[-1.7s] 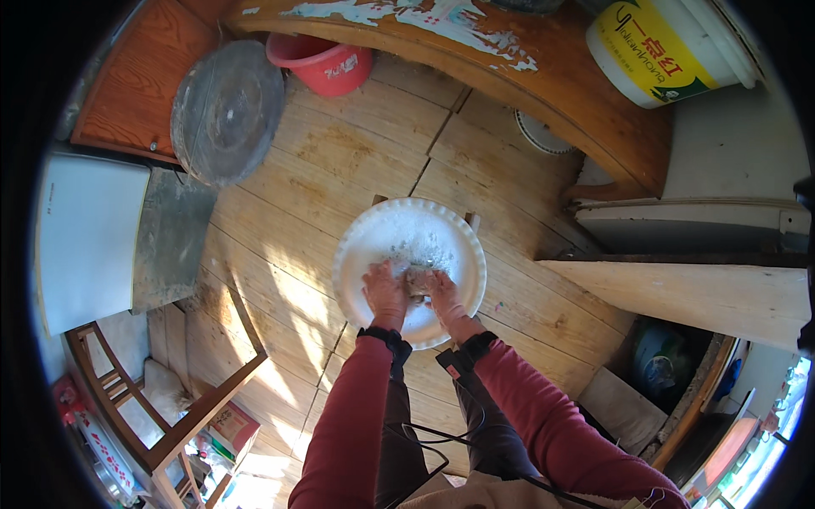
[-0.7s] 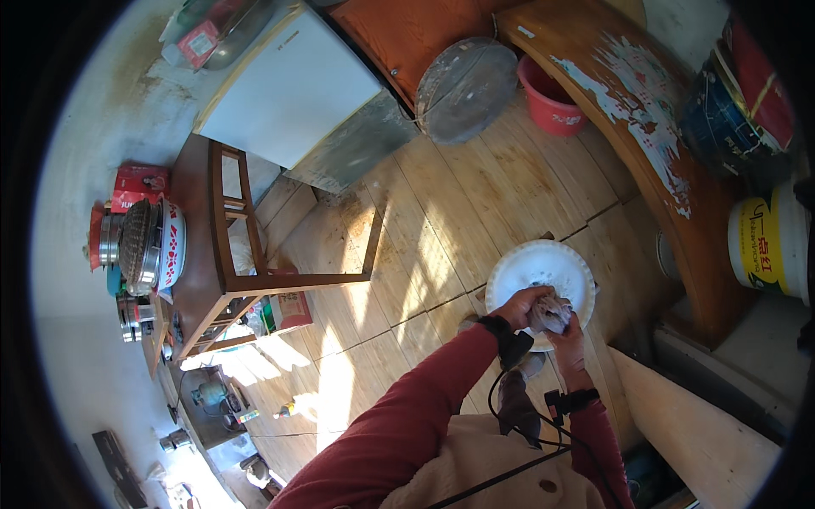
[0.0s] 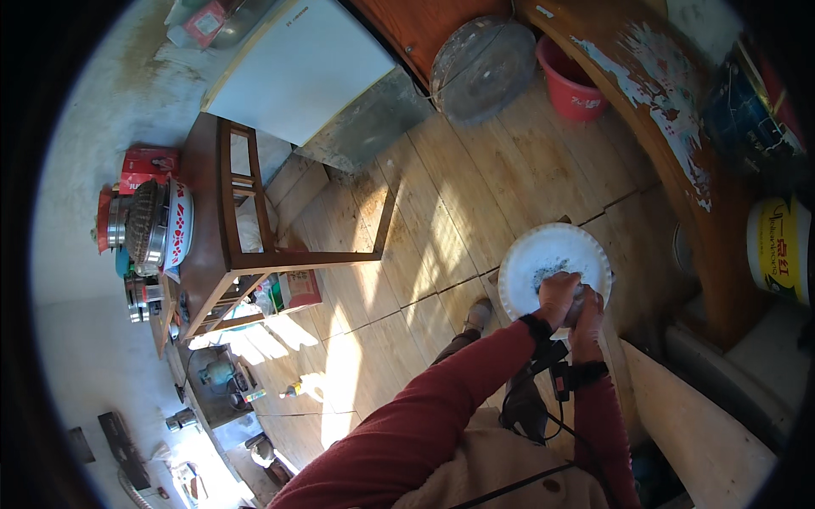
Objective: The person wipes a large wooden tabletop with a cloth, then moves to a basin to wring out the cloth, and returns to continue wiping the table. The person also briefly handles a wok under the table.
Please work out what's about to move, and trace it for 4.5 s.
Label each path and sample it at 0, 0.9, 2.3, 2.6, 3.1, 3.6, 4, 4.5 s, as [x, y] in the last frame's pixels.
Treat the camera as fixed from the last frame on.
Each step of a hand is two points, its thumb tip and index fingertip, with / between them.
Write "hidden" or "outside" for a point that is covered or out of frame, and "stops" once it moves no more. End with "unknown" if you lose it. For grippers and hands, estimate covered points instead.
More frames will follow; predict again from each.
pale pink cloth: [574, 305] [565, 310] [554, 319] [553, 313] [551, 307] [552, 305] [562, 307] [545, 297]
left hand: [577, 279]/[577, 282] [574, 294]/[583, 286] [559, 317]/[567, 327] [558, 322]/[555, 326] [557, 324]/[544, 319] [561, 315]/[549, 307] [558, 328]/[549, 318] [521, 307]/[536, 299]
right hand: [588, 286]/[586, 284] [583, 287]/[582, 286] [565, 286]/[559, 260] [562, 273]/[555, 265] [571, 281]/[568, 276] [572, 289]/[572, 282] [575, 286]/[572, 283] [549, 307]/[552, 291]

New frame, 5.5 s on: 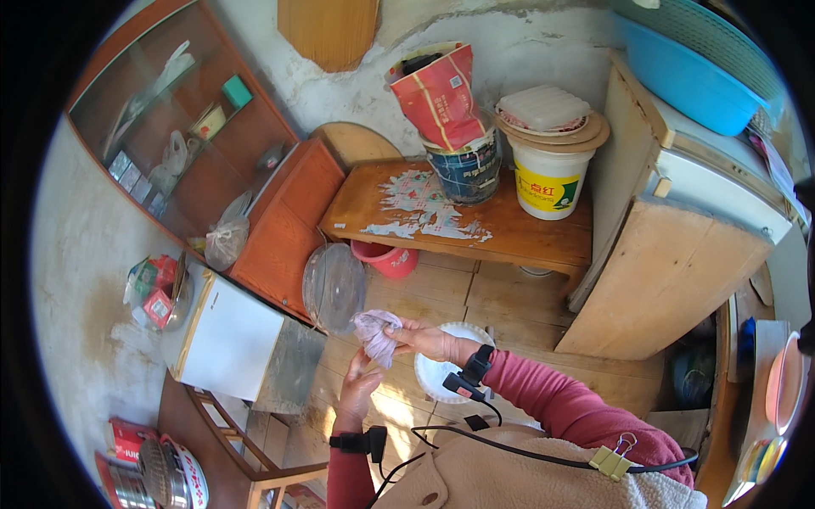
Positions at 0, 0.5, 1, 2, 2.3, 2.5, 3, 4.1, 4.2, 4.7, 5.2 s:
pale pink cloth: [377, 333] [398, 400] [357, 495] outside outside hidden hidden hidden hidden hidden hidden
left hand: [376, 375]/[364, 349] [381, 437]/[376, 428] outside outside unknown
right hand: [386, 329]/[371, 325] [384, 387]/[373, 388] [336, 482]/[336, 480] outside outside outside unknown

